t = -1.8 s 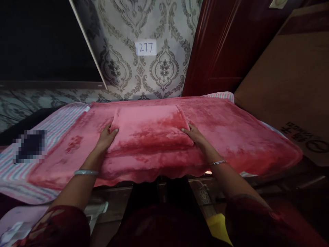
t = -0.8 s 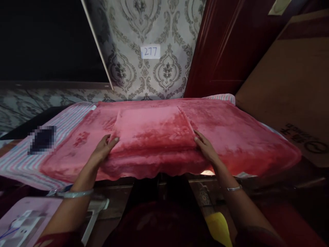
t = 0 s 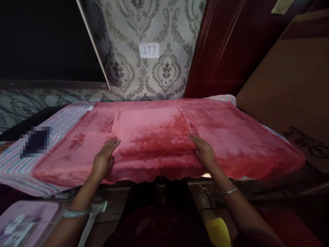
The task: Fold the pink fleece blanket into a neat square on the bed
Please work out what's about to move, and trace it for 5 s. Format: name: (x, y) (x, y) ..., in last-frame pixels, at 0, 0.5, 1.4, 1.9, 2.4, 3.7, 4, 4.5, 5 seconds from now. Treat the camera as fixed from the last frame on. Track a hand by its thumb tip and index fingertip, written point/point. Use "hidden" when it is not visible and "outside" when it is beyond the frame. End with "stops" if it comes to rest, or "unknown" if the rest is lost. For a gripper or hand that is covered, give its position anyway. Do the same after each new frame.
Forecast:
left hand: (112, 157)/(120, 142) (136, 130)/(133, 119) (143, 119)/(140, 114) (132, 115)/(127, 114) (131, 116)/(127, 113) (152, 142)/(150, 130) (129, 147)/(128, 136) (122, 160)/(119, 144) (153, 155)/(151, 140)
right hand: (198, 150)/(187, 136) (176, 122)/(172, 113) (159, 116)/(160, 113) (167, 113)/(168, 113) (169, 113)/(170, 112) (159, 138)/(157, 128) (181, 142)/(178, 133) (184, 151)/(184, 137) (159, 150)/(157, 138)

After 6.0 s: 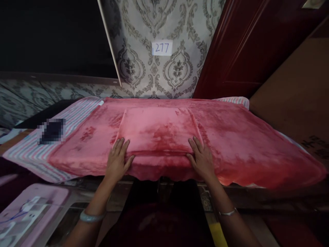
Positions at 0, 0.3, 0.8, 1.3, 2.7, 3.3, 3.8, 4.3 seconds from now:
left hand: (133, 155)/(129, 141) (130, 153)/(128, 142) (161, 138)/(159, 127) (160, 140)/(159, 130) (163, 153)/(164, 140) (156, 159)/(155, 143) (155, 160)/(155, 143) (141, 156)/(140, 141)
right hand: (188, 152)/(189, 140) (191, 152)/(191, 139) (165, 136)/(164, 125) (166, 136)/(163, 127) (151, 117)/(149, 112) (137, 120)/(135, 114) (137, 116)/(136, 111) (129, 136)/(123, 130)

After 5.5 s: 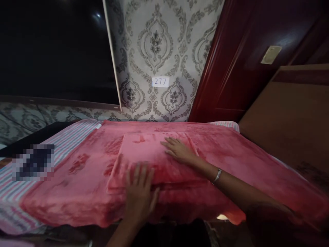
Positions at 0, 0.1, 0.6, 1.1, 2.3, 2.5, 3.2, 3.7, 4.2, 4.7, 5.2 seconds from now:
left hand: (156, 187)/(157, 169) (186, 193)/(188, 176) (195, 200)/(200, 177) (197, 201)/(201, 177) (172, 192)/(175, 172) (171, 192)/(176, 172) (163, 188)/(163, 171) (159, 192)/(161, 173) (161, 194)/(161, 173) (138, 189)/(138, 172) (139, 191)/(138, 173)
right hand: (163, 151)/(160, 143) (172, 152)/(168, 144) (169, 142)/(167, 135) (169, 135)/(168, 131) (157, 141)/(156, 135) unknown

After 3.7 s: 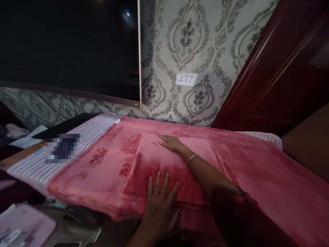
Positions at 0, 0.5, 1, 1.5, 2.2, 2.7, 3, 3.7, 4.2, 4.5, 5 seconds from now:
left hand: (174, 205)/(179, 184) (177, 208)/(180, 184) (152, 196)/(153, 177) (153, 198)/(154, 178) (151, 195)/(153, 177) (212, 204)/(214, 184) (217, 213)/(223, 190) (218, 214)/(223, 191) (205, 206)/(213, 189) (147, 190)/(145, 167) (130, 189)/(140, 170)
right hand: (158, 142)/(158, 135) (159, 140)/(160, 133) (140, 162)/(136, 151) (141, 138)/(141, 134) (165, 143)/(163, 134) (197, 162)/(191, 151) (193, 153)/(190, 143) (207, 142)/(207, 135) unknown

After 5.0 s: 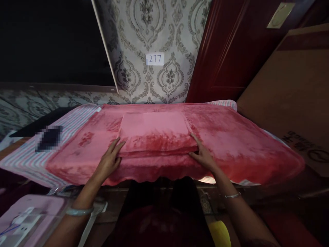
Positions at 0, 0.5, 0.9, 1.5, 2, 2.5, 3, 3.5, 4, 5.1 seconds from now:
folded pink fleece blanket: (155, 132) (155, 132) (158, 112) (157, 133) (158, 135) (157, 129) stops
left hand: (118, 156)/(124, 142) (115, 149)/(119, 139) (97, 100)/(98, 97) unknown
right hand: (189, 151)/(191, 133) (194, 142)/(190, 133) (216, 99)/(216, 95) (185, 109)/(185, 112) (181, 120)/(181, 118) (177, 114)/(178, 109) (158, 124)/(157, 118) (165, 152)/(159, 139) (171, 128)/(169, 121) (162, 118)/(154, 112)

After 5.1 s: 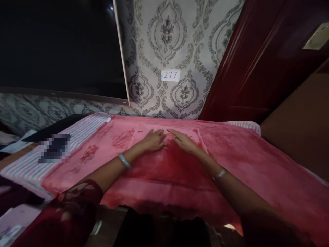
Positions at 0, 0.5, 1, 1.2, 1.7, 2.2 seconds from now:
left hand: (167, 143)/(167, 137) (166, 169)/(170, 156) (148, 173)/(157, 162) (149, 157)/(150, 144) (147, 175)/(147, 158) (135, 181)/(139, 164)
right hand: (173, 138)/(165, 130) (157, 139)/(154, 134) (154, 136)/(151, 132) (142, 132)/(139, 128) (140, 137)/(138, 132) (140, 135)/(139, 130)

